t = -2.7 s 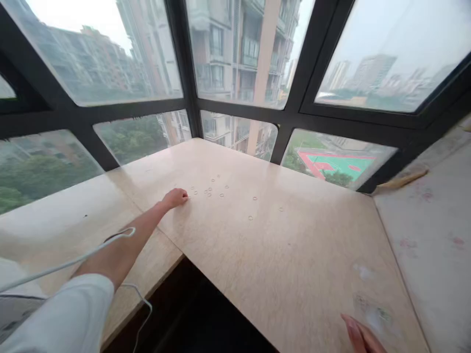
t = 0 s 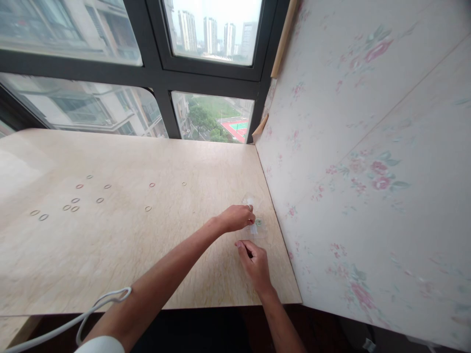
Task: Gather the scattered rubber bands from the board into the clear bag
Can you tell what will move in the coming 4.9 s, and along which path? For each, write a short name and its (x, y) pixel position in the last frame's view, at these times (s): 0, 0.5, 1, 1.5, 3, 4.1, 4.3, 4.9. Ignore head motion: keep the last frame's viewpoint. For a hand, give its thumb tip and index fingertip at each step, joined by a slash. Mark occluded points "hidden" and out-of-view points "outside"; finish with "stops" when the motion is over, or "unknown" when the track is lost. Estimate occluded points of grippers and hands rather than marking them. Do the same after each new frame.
green rubber band: (90, 176) (90, 176) (90, 176) (90, 176) (92, 184) (150, 211) (175, 221) (230, 233)
left hand: (250, 221)/(251, 226) (259, 215)/(263, 215) (212, 220)/(214, 219) (148, 262)/(153, 265) (138, 279)/(153, 266) (126, 276)/(127, 288) (125, 275)/(126, 288) (122, 274)/(125, 287)
right hand: (240, 243)/(234, 251) (240, 243)/(234, 248) (239, 245)/(234, 251) (215, 242)/(216, 244) (83, 191)/(88, 186) (136, 213)/(148, 213) (166, 222)/(176, 222) (227, 233)/(233, 233)

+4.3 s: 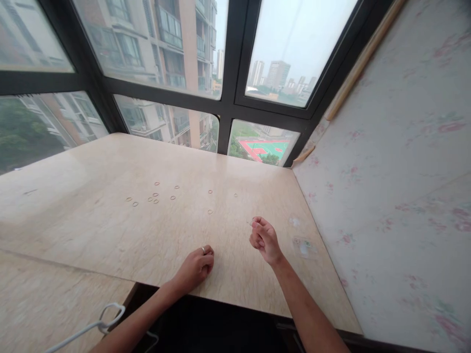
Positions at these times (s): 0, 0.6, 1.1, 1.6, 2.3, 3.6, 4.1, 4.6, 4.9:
green rubber band: (251, 225) (296, 245) (318, 247) hidden hidden hidden hidden hidden hidden
dark green rubber band: (135, 204) (135, 204) (135, 204) (135, 204) (135, 204) (135, 204) (136, 206) (149, 207) (184, 206)
left hand: (205, 263)/(208, 274) (206, 261)/(209, 273) (208, 260)/(209, 270) (207, 260)/(209, 270) (209, 259)/(210, 269) (129, 211)/(130, 204) (137, 207)/(136, 212) (149, 207)/(148, 210) (183, 206)/(183, 208)
right hand: (253, 223)/(255, 225) (299, 243)/(299, 245) (320, 245)/(321, 248) (318, 242)/(318, 246) (320, 241)/(318, 243) (303, 262)/(302, 270) unknown

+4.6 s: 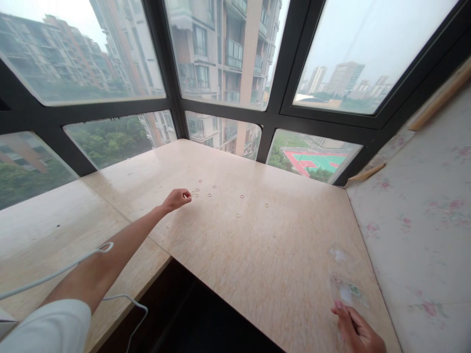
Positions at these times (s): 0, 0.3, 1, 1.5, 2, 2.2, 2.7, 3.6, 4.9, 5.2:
dark green rubber band: (191, 198) (217, 203) (333, 260) hidden hidden hidden hidden hidden hidden hidden
yellow rubber band: (238, 215) (238, 215) (238, 215) (238, 215) (238, 215) (238, 215) (238, 215) (250, 227) (254, 231) (284, 245)
left hand: (191, 198)/(190, 200) (215, 202)/(215, 204) (335, 259)/(332, 261) (359, 280)/(365, 280) (304, 254)/(309, 256) (273, 250)/(279, 252) (234, 241)/(239, 242) (234, 239)/(239, 238) stops
right hand: (337, 306)/(333, 313) (339, 307)/(334, 314) (344, 305)/(336, 316) (346, 304)/(340, 320) (343, 308)/(337, 321) (340, 308)/(336, 321) (266, 241)/(264, 243) (251, 228)/(252, 228) (256, 232)/(256, 232) (283, 244)/(285, 253)

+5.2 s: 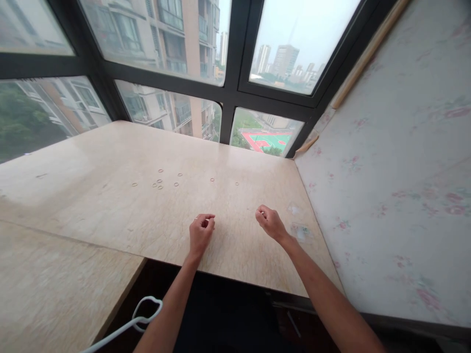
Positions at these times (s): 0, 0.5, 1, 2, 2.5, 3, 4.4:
yellow rubber band: (257, 214) (307, 230) hidden hidden hidden hidden hidden
pale yellow rubber band: (238, 183) (238, 183) (238, 183) (236, 186) (247, 191) (298, 217) hidden
left hand: (213, 219)/(215, 218) (215, 219)/(215, 217) (215, 219)/(216, 217) (236, 184)/(235, 186) (248, 191)/(247, 193) (297, 217)/(296, 219) (218, 235)/(204, 250)
right hand: (257, 213)/(259, 219) (310, 227)/(309, 232) (299, 250)/(296, 255) (292, 248)/(288, 253) (293, 249)/(289, 253) (294, 249)/(289, 252) (243, 223)/(257, 231)

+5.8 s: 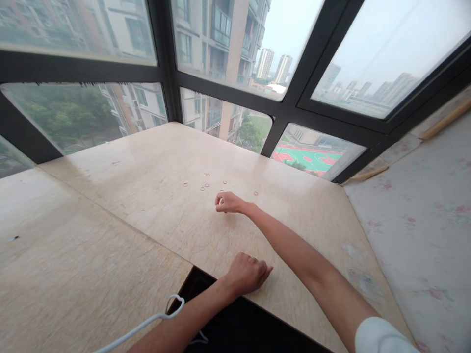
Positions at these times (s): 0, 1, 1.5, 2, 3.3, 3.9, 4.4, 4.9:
brown rubber band: (216, 206) (382, 285) hidden hidden hidden hidden hidden hidden
olive rubber band: (202, 188) (202, 188) (202, 188) (202, 188) (229, 193) (344, 249) hidden hidden
left hand: (270, 268)/(258, 274) (265, 258)/(254, 268) (266, 258)/(255, 267) (226, 207)/(223, 209) (233, 194)/(231, 195) (348, 254)/(346, 255) (370, 275)/(373, 272) (301, 272)/(300, 271)
right hand: (220, 211)/(218, 209) (392, 293)/(382, 287) (394, 303)/(379, 293) (370, 313)/(358, 302) (368, 311)/(356, 301) (376, 309)/(359, 300) (378, 310)/(361, 300) (376, 307)/(359, 297)

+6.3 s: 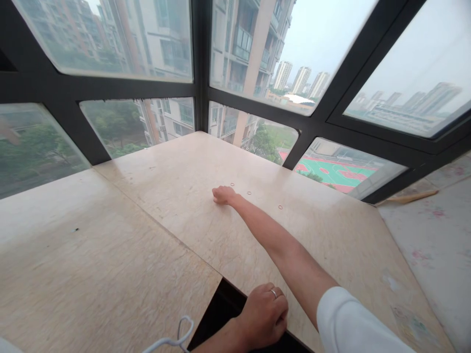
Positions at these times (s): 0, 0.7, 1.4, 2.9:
yellow-brown rubber band: (214, 199) (264, 218) (458, 338) hidden
left hand: (281, 316)/(283, 316) (283, 311)/(286, 319) (289, 302)/(287, 312) (253, 202)/(248, 204)
right hand: (213, 200)/(214, 196) (267, 217)/(268, 223) outside/(452, 335) outside

